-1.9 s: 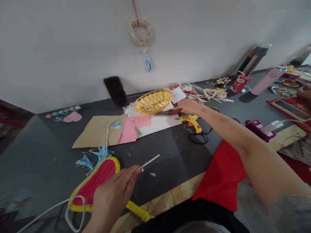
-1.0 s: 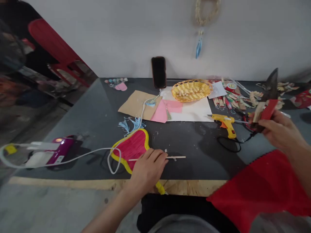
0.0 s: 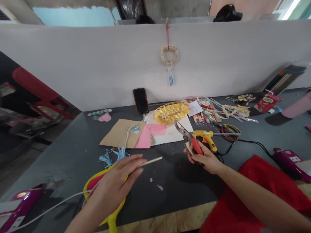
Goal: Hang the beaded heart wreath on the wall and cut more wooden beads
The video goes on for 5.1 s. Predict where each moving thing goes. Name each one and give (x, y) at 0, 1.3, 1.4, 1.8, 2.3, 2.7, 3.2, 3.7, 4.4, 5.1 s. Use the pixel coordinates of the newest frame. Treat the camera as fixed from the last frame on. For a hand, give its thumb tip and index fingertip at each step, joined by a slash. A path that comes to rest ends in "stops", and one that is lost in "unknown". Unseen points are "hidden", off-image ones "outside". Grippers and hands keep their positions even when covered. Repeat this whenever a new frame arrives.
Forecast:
red-handled pruning shears: (190, 138) (183, 155) (183, 155) (186, 143) (200, 131) (207, 132) (215, 124) (189, 141) stops
thin wooden stick: (142, 164) (158, 156) (159, 157) (157, 156) (163, 139) (171, 142) (172, 143) (174, 147) (167, 143) (156, 154)
left hand: (138, 170)/(144, 162) (165, 143)/(168, 138) (166, 145)/(170, 139) (167, 141)/(169, 137) (162, 141)/(167, 139) (167, 143)/(172, 141) (166, 143)/(171, 142) (169, 148)/(175, 146) (164, 145)/(168, 144) (159, 134)/(159, 135)
right hand: (191, 156)/(192, 150) (190, 162)/(186, 163) (191, 161)/(187, 162) (191, 155)/(188, 153) (199, 141)/(199, 139) (210, 146)/(209, 141) (215, 134)/(215, 131) (193, 152)/(190, 150) stops

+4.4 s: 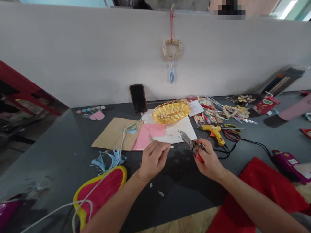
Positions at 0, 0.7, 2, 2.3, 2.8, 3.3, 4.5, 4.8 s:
red-handled pruning shears: (192, 144) (191, 146) (186, 154) (186, 156) (186, 159) stops
thin wooden stick: (171, 147) (159, 160) (171, 145) (171, 146) (171, 151) stops
left hand: (167, 149)/(171, 148) (161, 137)/(161, 138) (173, 148)/(174, 150) (172, 149)/(174, 152) (174, 152)/(176, 156) (175, 151)/(177, 157) (176, 154)/(175, 156) (177, 153)/(177, 159)
right hand: (198, 156)/(194, 154) (198, 156)/(194, 155) (195, 164)/(190, 162) (195, 166)/(189, 163) (195, 167)/(184, 150) (197, 168)/(184, 153) (196, 168)/(184, 151) (196, 170)/(183, 153)

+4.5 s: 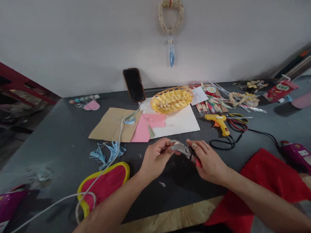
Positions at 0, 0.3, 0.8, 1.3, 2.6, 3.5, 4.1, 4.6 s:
red-handled pruning shears: (187, 151) (187, 153) (186, 152) (185, 151) (186, 147) (192, 141) (190, 141) (186, 148)
thin wooden stick: (172, 144) (171, 146) (173, 144) (171, 142) (173, 137) (169, 143) (170, 137) (173, 139)
left hand: (177, 147)/(176, 149) (179, 146)/(178, 153) (177, 147)/(177, 150) (175, 145)/(175, 147) (174, 142)/(176, 141) (172, 141)/(174, 145) (171, 139)/(172, 142) (175, 142)/(175, 141)
right hand: (198, 160)/(186, 142) (198, 162)/(184, 145) (197, 164)/(184, 143) (196, 159)/(193, 159) (196, 157)/(190, 154) (198, 153)/(194, 151) (197, 154)/(192, 152) (196, 158)/(191, 158)

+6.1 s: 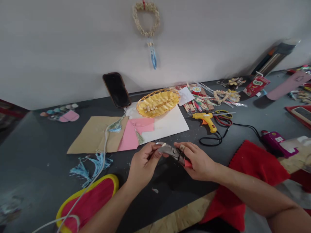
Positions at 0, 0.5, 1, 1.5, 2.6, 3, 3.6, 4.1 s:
right hand: (185, 163)/(173, 147) (184, 166)/(173, 145) (186, 162)/(174, 143) (184, 169)/(175, 147) (188, 160)/(181, 159) stops

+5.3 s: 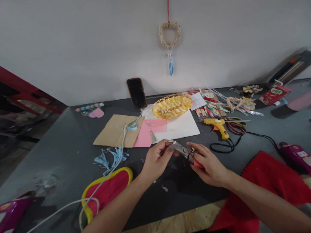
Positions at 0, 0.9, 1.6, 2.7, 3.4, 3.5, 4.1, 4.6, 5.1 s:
red-handled pruning shears: (187, 153) (188, 157) (188, 157) (189, 147) (188, 144) (187, 143) (185, 140) stops
thin wooden stick: (173, 144) (173, 146) (168, 148) (152, 153) (157, 157) (157, 157) (166, 169) (168, 169) (169, 171)
left hand: (174, 146)/(175, 149) (175, 148)/(177, 155) (178, 149)/(177, 155) (152, 129)/(151, 129) (163, 133)/(161, 131) (163, 133)/(161, 131) (182, 148)/(181, 147) (184, 150)/(183, 151) (186, 153)/(184, 155)
right hand: (193, 164)/(191, 163) (198, 168)/(185, 151) (198, 169)/(185, 154) (193, 157)/(192, 144) (170, 142)/(170, 141) (171, 144)/(171, 142) (185, 148)/(185, 147) (186, 149)/(185, 149) (185, 152)/(183, 151)

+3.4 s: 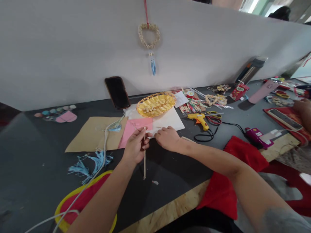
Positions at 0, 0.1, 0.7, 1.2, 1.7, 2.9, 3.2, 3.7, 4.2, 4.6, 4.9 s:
thin wooden stick: (145, 153) (145, 153) (155, 163) (157, 162) (158, 163) (155, 167) (155, 168) stops
small wooden bead: hidden hidden (172, 141) (172, 142) (171, 143) (173, 150) (173, 151) (173, 149) (170, 145) (170, 146) hidden
left hand: (149, 130)/(147, 128) (149, 130)/(147, 129) (169, 141)/(168, 141) (171, 142)/(170, 144) (173, 144)/(171, 147) (175, 149)/(170, 157) (175, 151)/(171, 157) (175, 149)/(170, 156) (172, 144)/(169, 152) stops
right hand: (157, 139)/(158, 139) (158, 140)/(158, 139) (172, 141)/(172, 140) (172, 142)/(172, 142) (171, 144)/(170, 143) (174, 147)/(172, 149) (175, 148)/(174, 151) (174, 147)/(175, 150) (173, 147)/(168, 144) (172, 147)/(168, 147) (171, 146)/(169, 147)

